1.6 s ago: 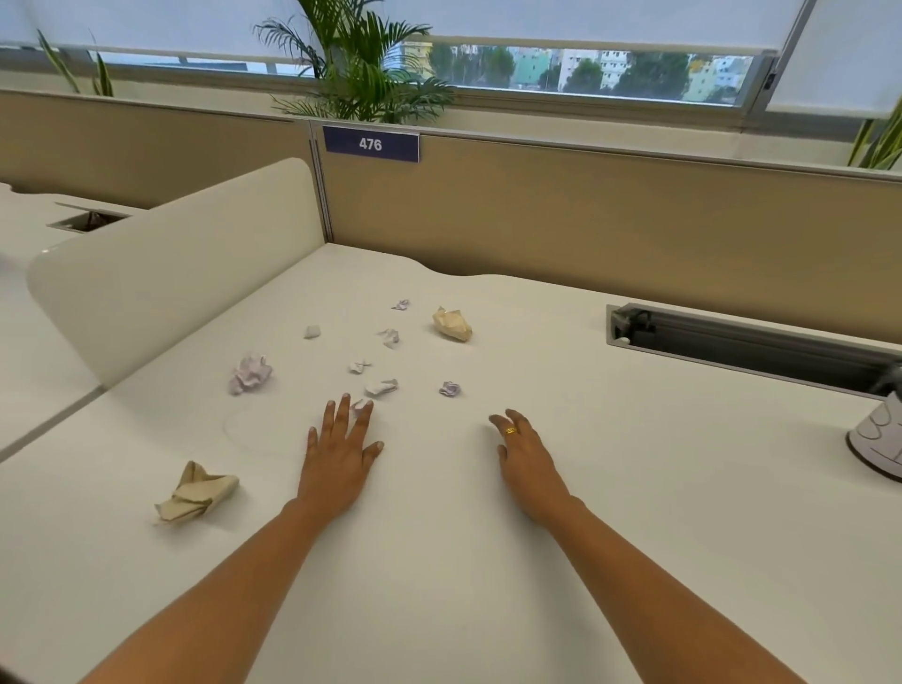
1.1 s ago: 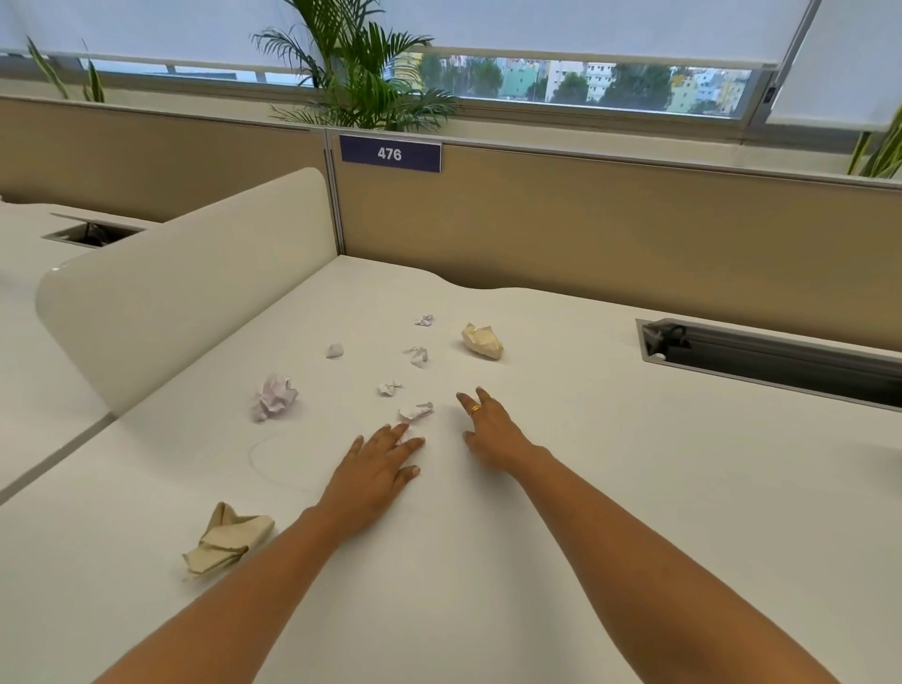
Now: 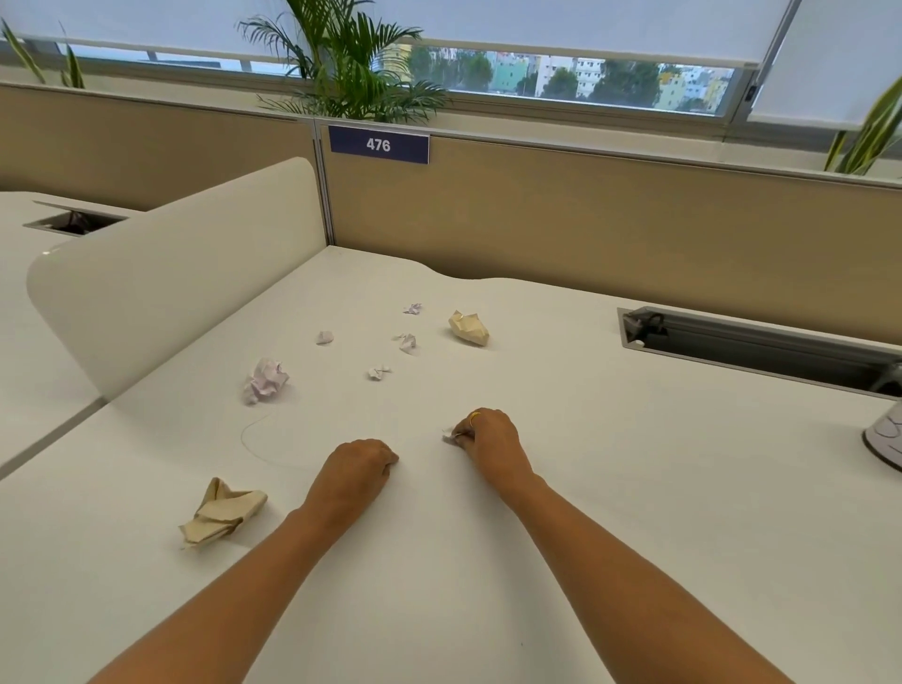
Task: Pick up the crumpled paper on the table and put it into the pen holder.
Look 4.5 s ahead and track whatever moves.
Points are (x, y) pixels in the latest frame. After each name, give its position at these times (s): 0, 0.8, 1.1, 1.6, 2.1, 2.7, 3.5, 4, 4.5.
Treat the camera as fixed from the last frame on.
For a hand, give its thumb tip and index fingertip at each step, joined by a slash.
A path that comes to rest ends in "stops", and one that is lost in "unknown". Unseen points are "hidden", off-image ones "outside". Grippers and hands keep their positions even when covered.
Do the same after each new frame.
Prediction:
small white crumpled paper: (451, 436) (689, 478) (839, 472) outside outside outside hidden hidden hidden
small white crumpled paper: hidden hidden hidden (745, 485) (746, 491) (762, 485) outside outside hidden
left hand: (386, 449)/(397, 444) (594, 516)/(614, 511) (702, 514)/(717, 510) (744, 481)/(755, 473) (747, 486)/(758, 477) (765, 482)/(774, 471) outside outside (773, 480)/(774, 472)
right hand: (460, 431)/(454, 434) (706, 479)/(690, 479) (868, 473)/(846, 466) outside outside outside outside outside outside

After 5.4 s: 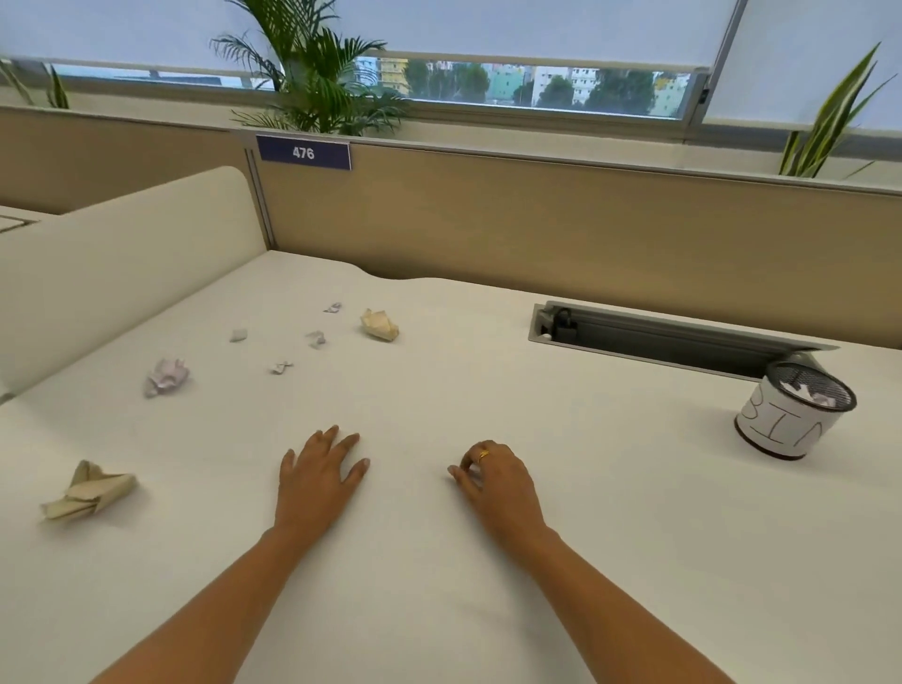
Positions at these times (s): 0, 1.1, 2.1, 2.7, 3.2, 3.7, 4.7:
small white crumpled paper: (316, 338) hidden hidden hidden (733, 396) (795, 372) hidden
small white crumpled paper: (280, 368) (280, 368) hidden hidden (735, 396) (798, 372) hidden
left hand: (361, 457)/(353, 429) (264, 426)/(244, 403) (266, 428)/(246, 406) (464, 450)/(447, 426) (537, 462)/(518, 431) stops
right hand: (452, 463)/(463, 468) (282, 343)/(305, 324) (322, 398)/(316, 398) (517, 427)/(504, 424) (745, 394)/(728, 388) (803, 377)/(792, 371) (698, 425)/(697, 424)

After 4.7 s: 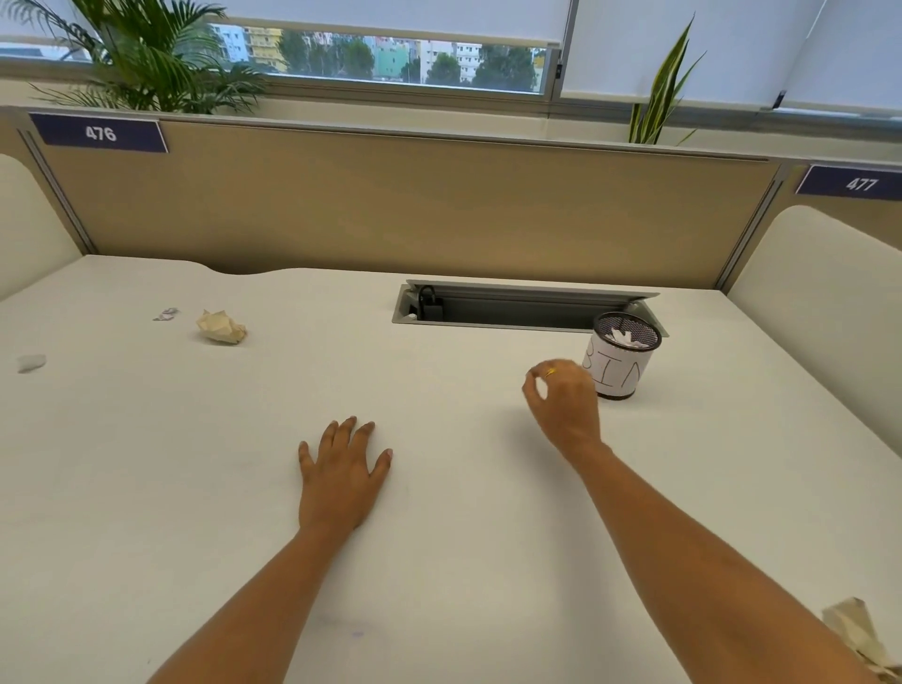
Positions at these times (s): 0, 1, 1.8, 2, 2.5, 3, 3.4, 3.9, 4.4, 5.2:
small white crumpled paper: (166, 313) (166, 313) hidden hidden hidden hidden hidden (402, 429) (586, 368) hidden
small white paper wad: (31, 362) (31, 362) hidden hidden hidden hidden (138, 429) (298, 447) (435, 435) (545, 357)
left hand: (384, 447)/(366, 417) (96, 421)/(69, 404) (67, 366)/(45, 349) (58, 367)/(48, 352) (48, 374)/(69, 356) (73, 411)/(88, 398) (126, 433)/(143, 419) (286, 451)/(302, 437) (427, 433)/(442, 428) (548, 351)/(548, 347)
right hand: (534, 382)/(534, 381) (205, 415)/(211, 419) (149, 339)/(146, 317) (162, 326)/(154, 306) (162, 333)/(155, 334) (182, 384)/(172, 390) (260, 411)/(257, 410) (403, 427)/(397, 431) (572, 366)/(573, 364) (638, 374)/(635, 368)

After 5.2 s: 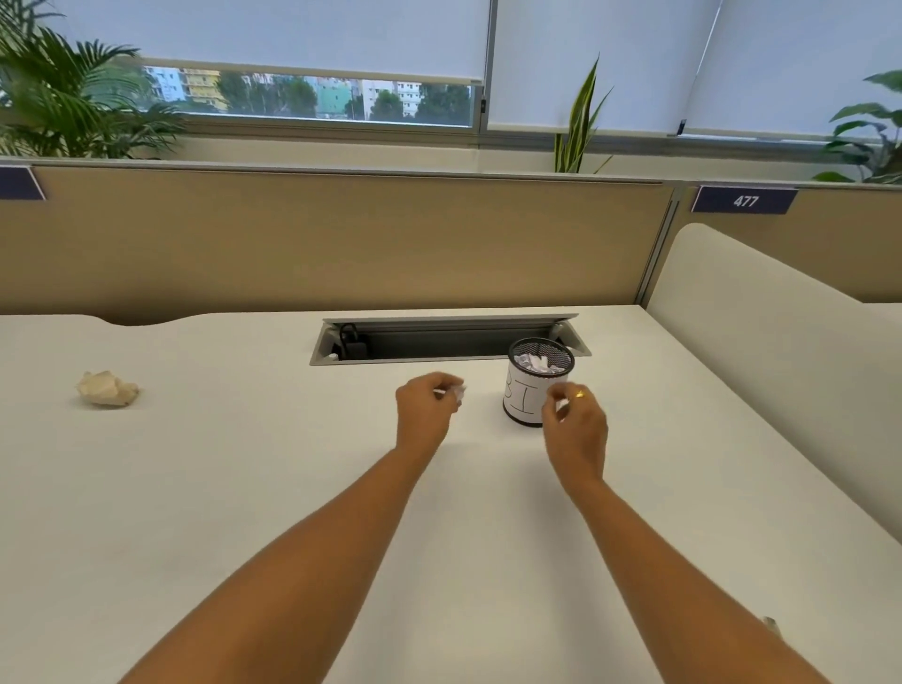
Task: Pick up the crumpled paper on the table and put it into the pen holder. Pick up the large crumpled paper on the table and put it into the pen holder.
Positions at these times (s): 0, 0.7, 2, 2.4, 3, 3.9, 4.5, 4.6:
large brown crumpled paper: (772, 628) (772, 628) hidden (634, 566) (540, 481) (537, 345) (530, 363) hidden
left hand: (458, 385)/(459, 381) (511, 340)/(521, 329) (453, 550)/(450, 508) (448, 557)/(449, 515) (405, 506)/(396, 479) (384, 461)/(373, 440) stops
right hand: (551, 400)/(548, 394) (527, 478)/(520, 473) (710, 631)/(726, 608) (618, 580)/(620, 559) (549, 439)/(548, 478) (528, 347)/(544, 333) (532, 356)/(539, 352) (533, 355)/(538, 356)

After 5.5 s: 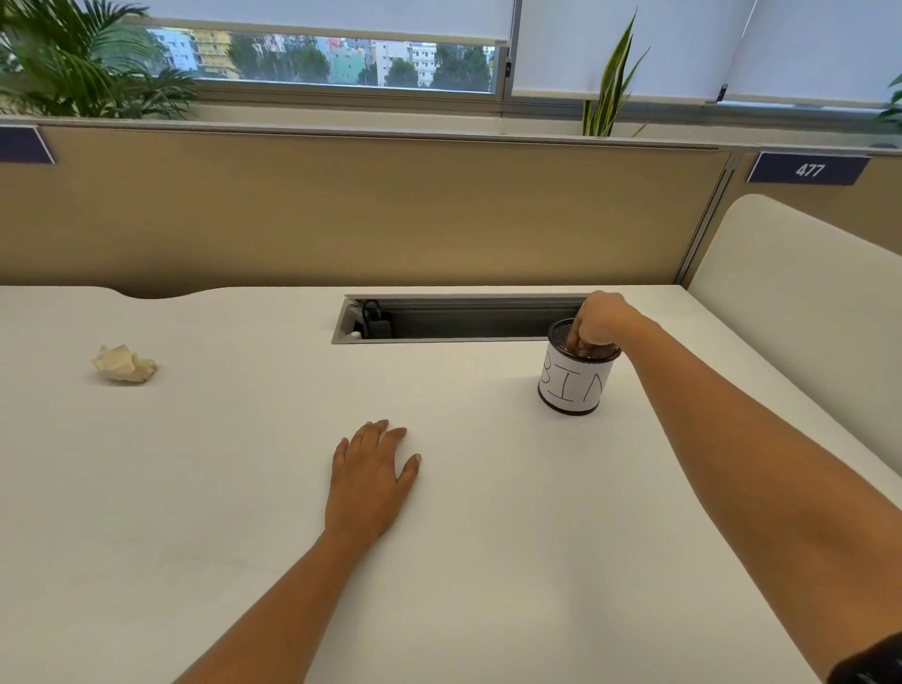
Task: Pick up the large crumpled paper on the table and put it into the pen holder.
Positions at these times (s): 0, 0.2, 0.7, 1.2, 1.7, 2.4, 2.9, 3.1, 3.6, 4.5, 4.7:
beige crumpled paper ball: (124, 364) (124, 364) (124, 364) (124, 364) (124, 364) (164, 398) (330, 405) (414, 388) (585, 320) hidden hidden
left hand: (412, 449)/(400, 422) (406, 455)/(394, 423) (284, 475)/(268, 440) (111, 455)/(87, 431) (108, 453)/(82, 430) (105, 464)/(93, 444) (278, 471)/(280, 448) (353, 470)/(351, 447) (436, 444)/(412, 417) stops
right hand: (576, 340)/(578, 336) (579, 309)/(567, 312) (386, 425)/(372, 432) (211, 419)/(203, 406) (122, 394)/(120, 346) (166, 407)/(157, 389) (320, 421)/(323, 409) (411, 394)/(417, 386) (594, 321)/(595, 307) (582, 339)/(585, 333) (577, 340)/(579, 336)

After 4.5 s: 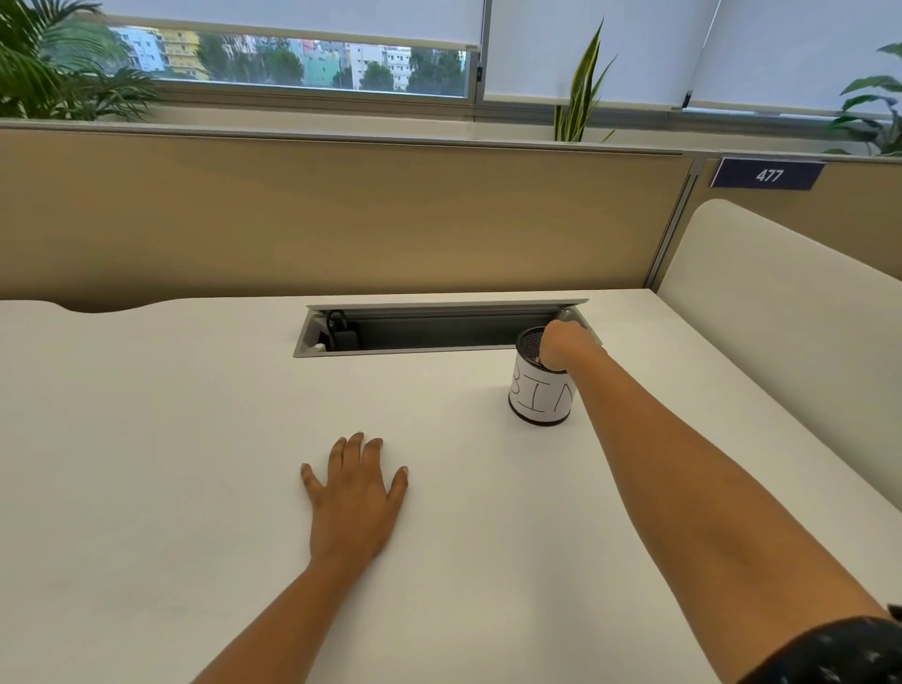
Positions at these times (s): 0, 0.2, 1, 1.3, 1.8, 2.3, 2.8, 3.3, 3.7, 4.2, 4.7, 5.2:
lilac-white crumpled paper ball: outside outside outside outside outside outside outside outside outside outside (288, 488) (546, 351)
large tan folded crumpled paper: outside outside outside outside outside outside outside outside outside outside (154, 578) (336, 493)
left hand: (399, 464)/(375, 435) (398, 464)/(376, 434) (374, 492)/(356, 457) (305, 545)/(284, 503) outside outside outside outside outside outside (149, 610)/(146, 574) (343, 522)/(335, 501)
right hand: (551, 348)/(554, 340) (546, 349)/(548, 344) (522, 365)/(503, 368) (424, 482)/(410, 475) (142, 575)/(153, 543) outside outside outside outside outside (268, 503)/(286, 488) (556, 354)/(545, 336)

